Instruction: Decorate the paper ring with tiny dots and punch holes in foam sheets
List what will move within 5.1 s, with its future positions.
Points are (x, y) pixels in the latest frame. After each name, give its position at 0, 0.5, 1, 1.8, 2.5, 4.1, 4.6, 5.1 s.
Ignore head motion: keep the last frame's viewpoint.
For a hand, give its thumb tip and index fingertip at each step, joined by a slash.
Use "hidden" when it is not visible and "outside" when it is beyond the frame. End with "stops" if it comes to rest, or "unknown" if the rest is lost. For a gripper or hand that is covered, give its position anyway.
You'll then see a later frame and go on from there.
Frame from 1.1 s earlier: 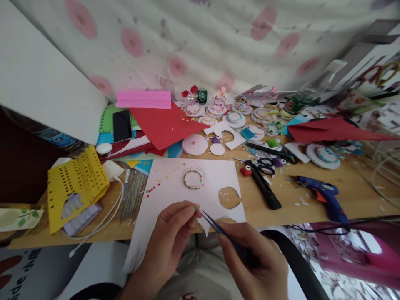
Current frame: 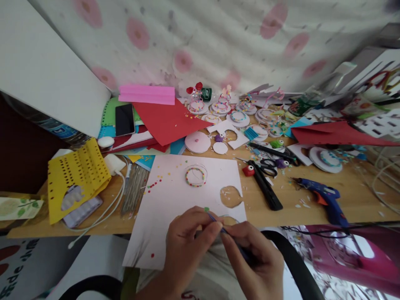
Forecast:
purple tweezers: (230, 238) (206, 255) (209, 263) (221, 278) (223, 277) (225, 260) (221, 245) (235, 218)
blue hot glue gun: (324, 196) (322, 193) (310, 197) (284, 207) (285, 211) (286, 184) (329, 189) (330, 191)
tiny green dot: (206, 209) (191, 205) (201, 214) (215, 226) (217, 226) (215, 210) (213, 198) (216, 185)
left hand: (219, 223)/(224, 226) (200, 216)/(190, 235) (209, 230)/(196, 246) (222, 246)/(206, 260) (224, 246)/(206, 260) (222, 224)/(217, 242) (219, 209)/(217, 225) (227, 195)/(223, 203)
right hand: (222, 236)/(220, 239) (300, 193)/(334, 208) unknown

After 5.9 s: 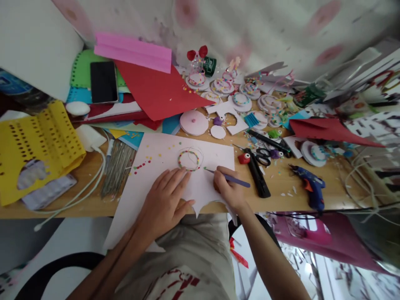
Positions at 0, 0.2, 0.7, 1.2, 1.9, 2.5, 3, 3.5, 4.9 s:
purple tweezers: (229, 178) (228, 175) (221, 182) (218, 183) (217, 183) (221, 181) (219, 181) (230, 171) (216, 159)
left hand: (192, 197)/(192, 173) (194, 195)/(194, 168) (195, 193)/(193, 167) (195, 193)/(194, 167) (195, 193)/(194, 167) (195, 193)/(194, 167) (194, 193)/(194, 168) (192, 193)/(193, 169) (189, 175)/(185, 155)
right hand: (215, 171)/(223, 185) (214, 169)/(221, 183) (209, 173)/(217, 185) (207, 173)/(214, 184) (206, 174)/(213, 185) (208, 172)/(216, 184) (206, 173)/(214, 183) (221, 164)/(220, 177) (204, 165)/(204, 169)

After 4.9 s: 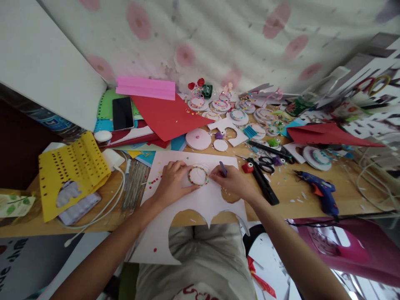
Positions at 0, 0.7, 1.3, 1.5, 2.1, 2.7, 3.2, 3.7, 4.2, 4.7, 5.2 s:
purple tweezers: (222, 169) (218, 166) (219, 166) (219, 166) (241, 172) (231, 176) (229, 176) (229, 176) (230, 175) (235, 174) (237, 186)
left hand: (199, 186)/(194, 168) (197, 185)/(194, 168) (198, 183)/(195, 163) (198, 183)/(195, 162) (198, 187)/(191, 156) (197, 183)/(191, 158) (197, 185)/(191, 159) (197, 184)/(191, 159) (197, 184)/(192, 160) (195, 184)/(191, 159) (179, 171)/(178, 157)
right hand: (212, 175)/(212, 179) (209, 173)/(209, 177) (209, 173)/(211, 177) (208, 172)/(212, 178) (234, 159)/(223, 169) (220, 174)/(224, 174) (217, 176)/(223, 175) (217, 175)/(222, 175) (218, 173)/(224, 175) (224, 169)/(229, 174) (224, 184)/(228, 185)

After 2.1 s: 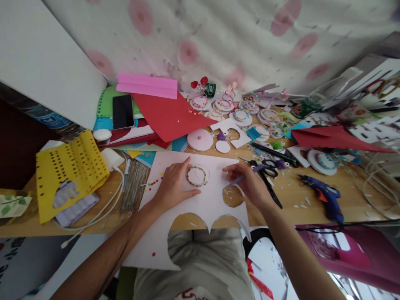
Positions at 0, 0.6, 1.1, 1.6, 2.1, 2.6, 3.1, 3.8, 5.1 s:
purple tweezers: (244, 176) (234, 180) (231, 180) (232, 179) (233, 179) (238, 178) (240, 191) (260, 192) (256, 189)
left hand: (199, 190)/(193, 158) (198, 186)/(192, 160) (198, 188)/(192, 161) (198, 187)/(193, 161) (198, 186)/(194, 163) (196, 186)/(193, 161) (180, 173)/(179, 159) (154, 176)/(154, 177) (174, 164)/(176, 161)
right hand: (237, 162)/(225, 172) (223, 178)/(227, 177) (219, 179)/(225, 179) (219, 179)/(224, 178) (221, 176)/(226, 178) (226, 173)/(232, 177) (226, 187)/(230, 189) (248, 183)/(249, 190) (245, 180)/(245, 186)

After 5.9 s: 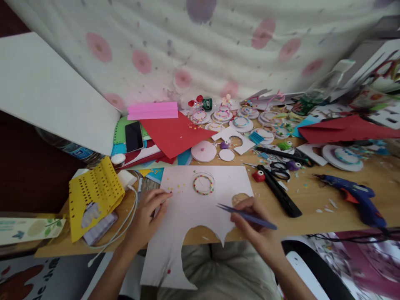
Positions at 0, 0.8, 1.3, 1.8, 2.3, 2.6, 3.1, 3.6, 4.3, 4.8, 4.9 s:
purple tweezers: (248, 217) (185, 197) (186, 205) (203, 234) (225, 236) (230, 239) (233, 241) (234, 240) (235, 241) stops
tiny yellow dot: hidden (182, 185) (180, 186) (182, 200) (192, 203) (195, 209) (197, 210) stops
left hand: (165, 202)/(174, 195) (158, 221)/(167, 216) (158, 217)/(166, 211) (180, 201)/(187, 197) (189, 204)/(191, 204) (193, 208)/(197, 207) (197, 208)/(202, 210) (197, 210)/(199, 212) (197, 209)/(203, 210) stops
right hand: (232, 213)/(236, 213) (185, 200)/(182, 210) (185, 204)/(181, 212) (197, 230)/(188, 232) (216, 229)/(220, 238) (221, 229)/(229, 232) (222, 229)/(230, 234) (224, 227)/(233, 236) stops

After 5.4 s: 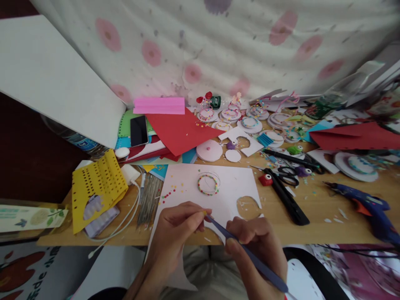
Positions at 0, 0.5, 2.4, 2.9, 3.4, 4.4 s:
purple tweezers: (246, 252) (246, 257) (223, 281) (230, 293) (231, 289) (227, 279)
blue hot glue gun: (367, 205) (367, 205) hidden (316, 226) (320, 225) (321, 210)
tiny yellow dot: (206, 213) (206, 214) (234, 230) (241, 236) (241, 234) (235, 225)
left hand: (204, 213)/(212, 217) (207, 214)/(214, 216) (233, 240)/(219, 266) (243, 252)/(227, 279) (243, 252)/(230, 279) (236, 232)/(228, 262)

